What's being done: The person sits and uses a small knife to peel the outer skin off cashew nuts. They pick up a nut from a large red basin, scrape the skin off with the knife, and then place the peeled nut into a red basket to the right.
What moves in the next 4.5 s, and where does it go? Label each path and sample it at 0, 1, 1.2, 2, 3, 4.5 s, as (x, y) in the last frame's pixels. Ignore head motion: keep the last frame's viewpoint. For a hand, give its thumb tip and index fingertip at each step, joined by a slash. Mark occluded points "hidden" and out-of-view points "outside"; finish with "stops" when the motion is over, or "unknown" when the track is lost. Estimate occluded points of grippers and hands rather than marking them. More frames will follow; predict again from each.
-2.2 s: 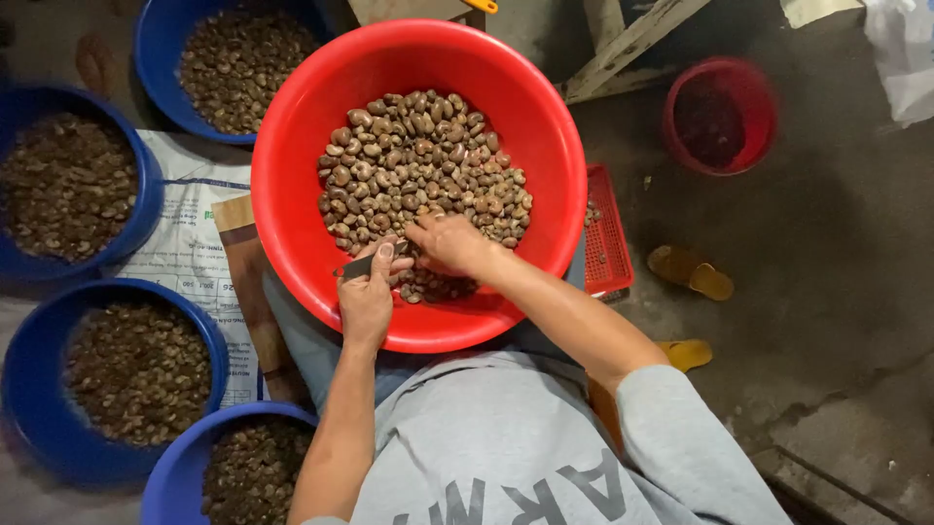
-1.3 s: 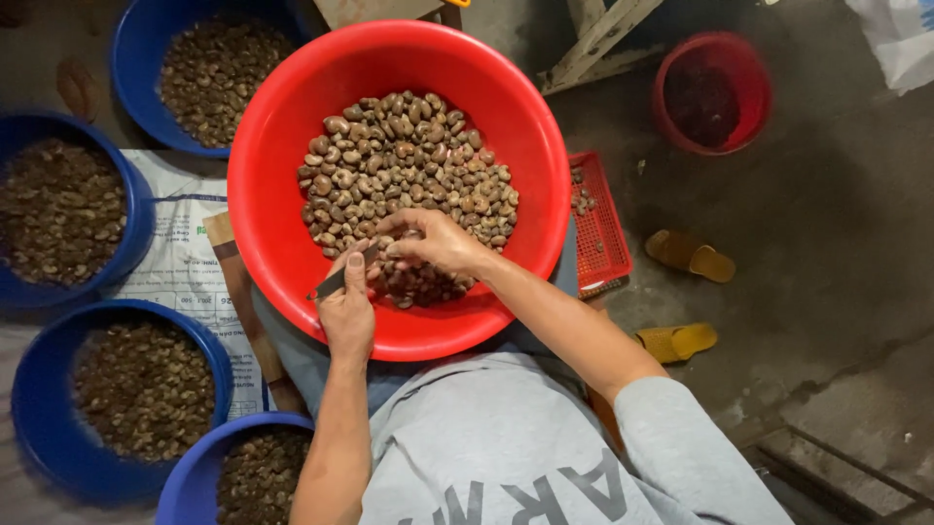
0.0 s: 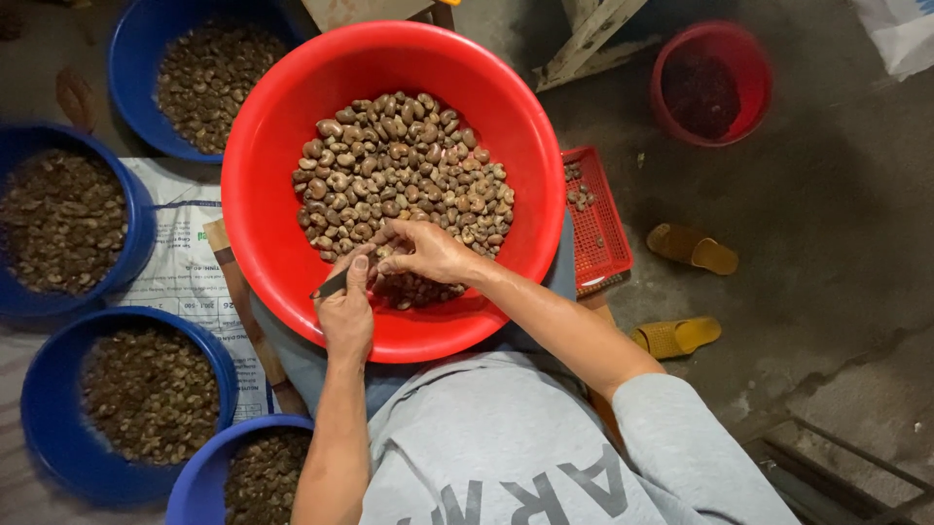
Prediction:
left hand: (365, 259)/(376, 250) (358, 261)/(369, 252) (356, 261)/(366, 251) (362, 258)/(370, 250) (356, 261)/(368, 252) (350, 255)/(359, 240)
right hand: (381, 271)/(377, 242) (375, 272)/(375, 244) (376, 275)/(376, 247) (380, 267)/(384, 237) (591, 176)/(602, 171) (392, 212)/(389, 198)

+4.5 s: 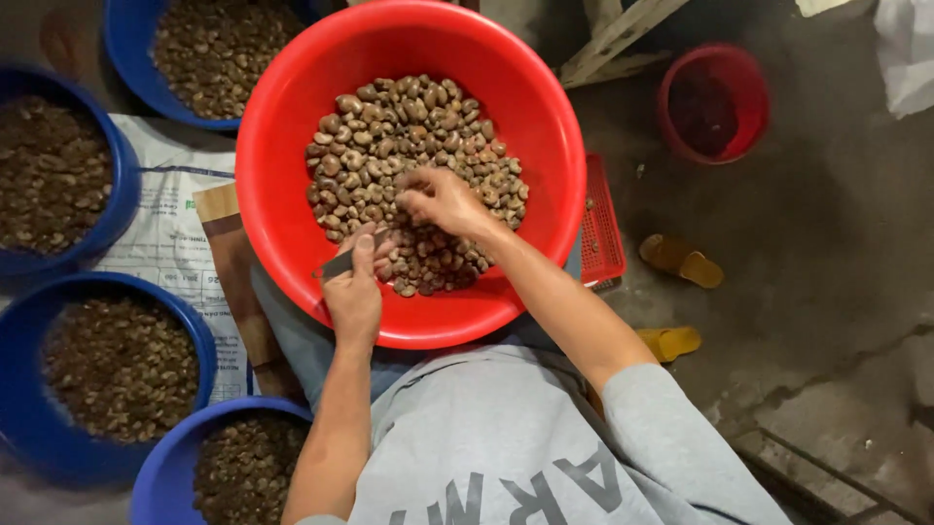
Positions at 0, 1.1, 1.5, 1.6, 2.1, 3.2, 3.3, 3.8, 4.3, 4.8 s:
cashew nut: (400, 190) (391, 235) (387, 233) (389, 234) (388, 232) hidden hidden hidden hidden hidden
right hand: (405, 200)/(403, 186) (394, 238)/(386, 225) (395, 240)/(383, 224) (395, 237)/(384, 218) (394, 237)/(386, 219) (587, 213)/(595, 213) (592, 209)/(600, 205) (536, 123)/(540, 97) (390, 211)/(374, 191) (403, 207)/(393, 192)

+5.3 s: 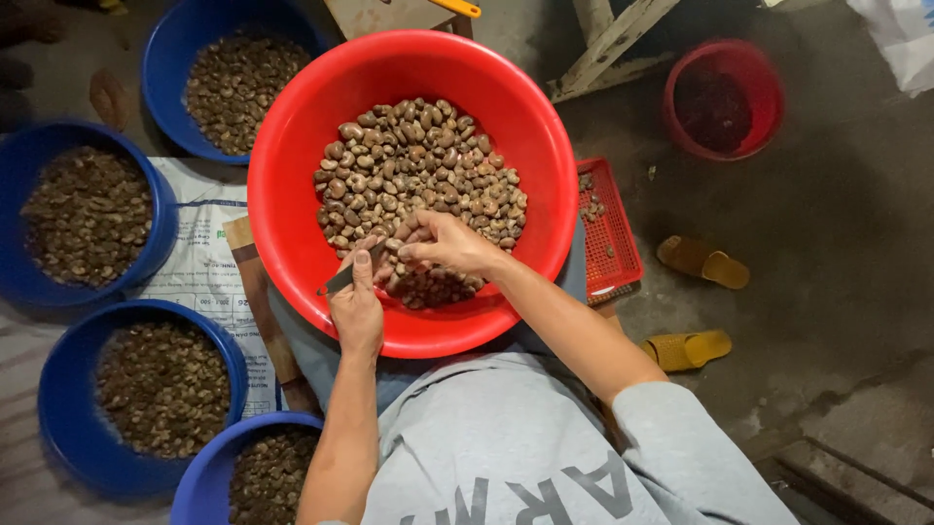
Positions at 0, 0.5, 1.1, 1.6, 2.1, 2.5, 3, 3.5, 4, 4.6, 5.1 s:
cashew nut: (395, 246) (395, 248) (395, 252) (402, 250) (610, 156) hidden hidden hidden hidden hidden hidden
cashew nut: hidden hidden hidden hidden hidden hidden hidden hidden (398, 238) (401, 255) (419, 227)
left hand: (362, 252)/(374, 238) (361, 254)/(377, 242) (378, 256)/(387, 245) (364, 257)/(379, 247) (365, 258)/(380, 250) (366, 268)/(382, 258) (372, 262)/(385, 250) (379, 260)/(392, 248) (361, 257)/(374, 244) (374, 260)/(386, 251) (368, 261)/(382, 252)
right hand: (407, 252)/(401, 236) (406, 255)/(395, 236) (407, 255)/(397, 238) (408, 258)/(396, 241) (623, 148)/(630, 136) (609, 216)/(616, 216) (600, 139)/(599, 114) (420, 194)/(408, 179) (407, 241)/(401, 228) (400, 261)/(394, 241) (420, 238)/(414, 215)

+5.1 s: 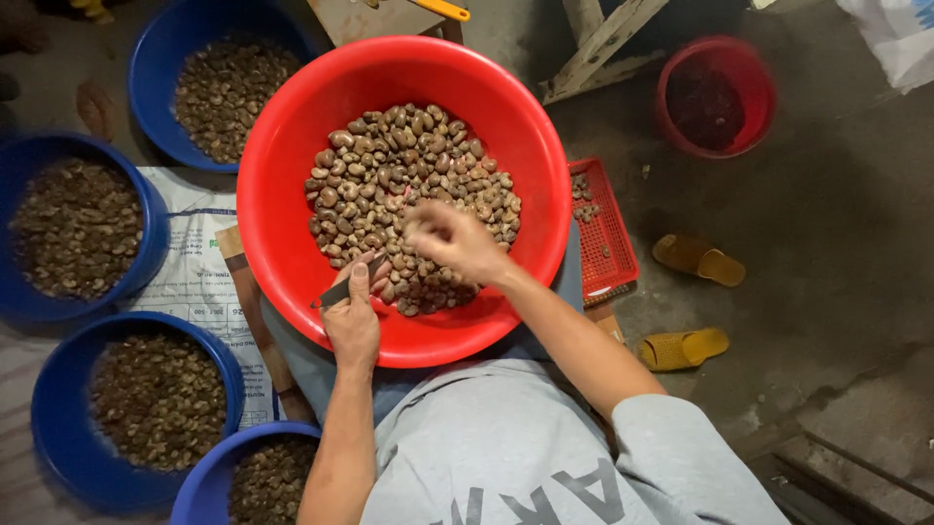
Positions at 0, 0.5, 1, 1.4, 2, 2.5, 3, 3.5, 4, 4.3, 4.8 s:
right hand: (411, 242)/(405, 219) (600, 198)/(607, 194) (630, 173)/(635, 159) (434, 198)/(431, 204) (398, 261)/(389, 242) (393, 271)/(387, 249) (393, 270)/(389, 248) (393, 267)/(388, 249) (396, 270)/(389, 247) (393, 268)/(389, 252) (396, 257)/(385, 254)

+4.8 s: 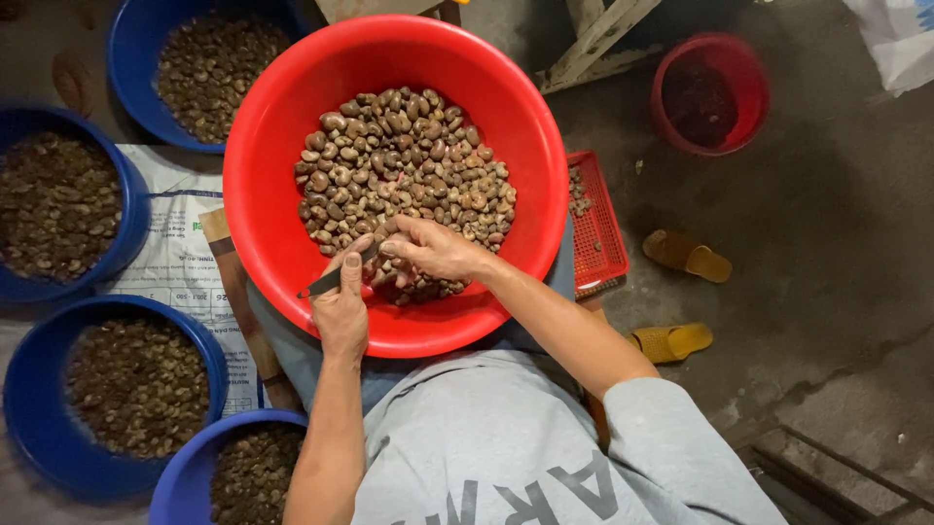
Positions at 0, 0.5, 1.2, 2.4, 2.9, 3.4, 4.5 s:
left hand: (353, 255)/(367, 242) (345, 256)/(359, 244) (360, 253)/(376, 245) (368, 250)/(381, 241) (370, 255)/(381, 249) (376, 262)/(386, 256) (355, 257)/(370, 246)
right hand: (391, 245)/(379, 242) (390, 249)/(380, 244) (607, 178)/(609, 178) unknown

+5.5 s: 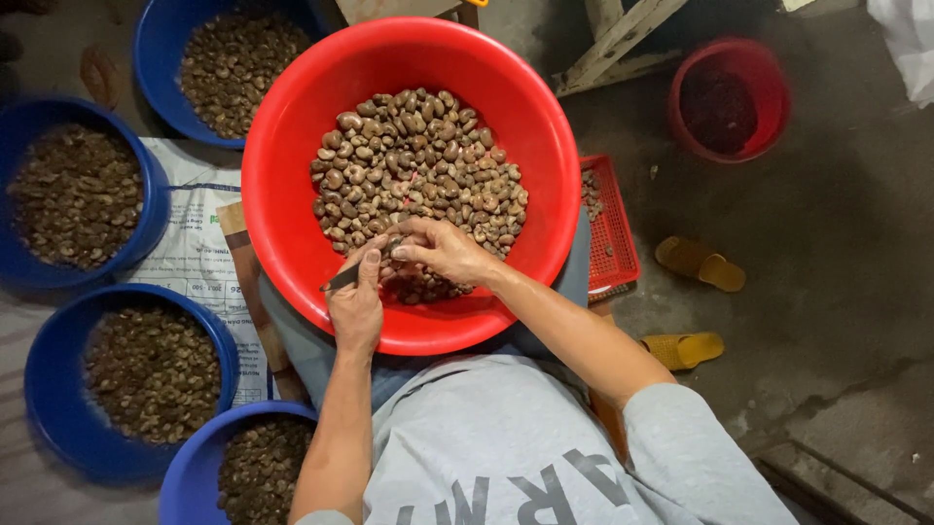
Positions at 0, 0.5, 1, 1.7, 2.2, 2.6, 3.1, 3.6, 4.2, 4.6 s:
cashew nut: (393, 246) (394, 250) (395, 252) (399, 249) (400, 249) (401, 251) (401, 248) (397, 254) (430, 222) hidden
right hand: (400, 252)/(391, 232) (402, 256)/(393, 233) (398, 259)/(393, 234) (407, 252)/(396, 239) (406, 255)/(396, 239) (408, 255)/(398, 238) (407, 254)/(395, 237) (406, 258)/(398, 234) (439, 224)/(442, 204) (617, 221)/(623, 217)

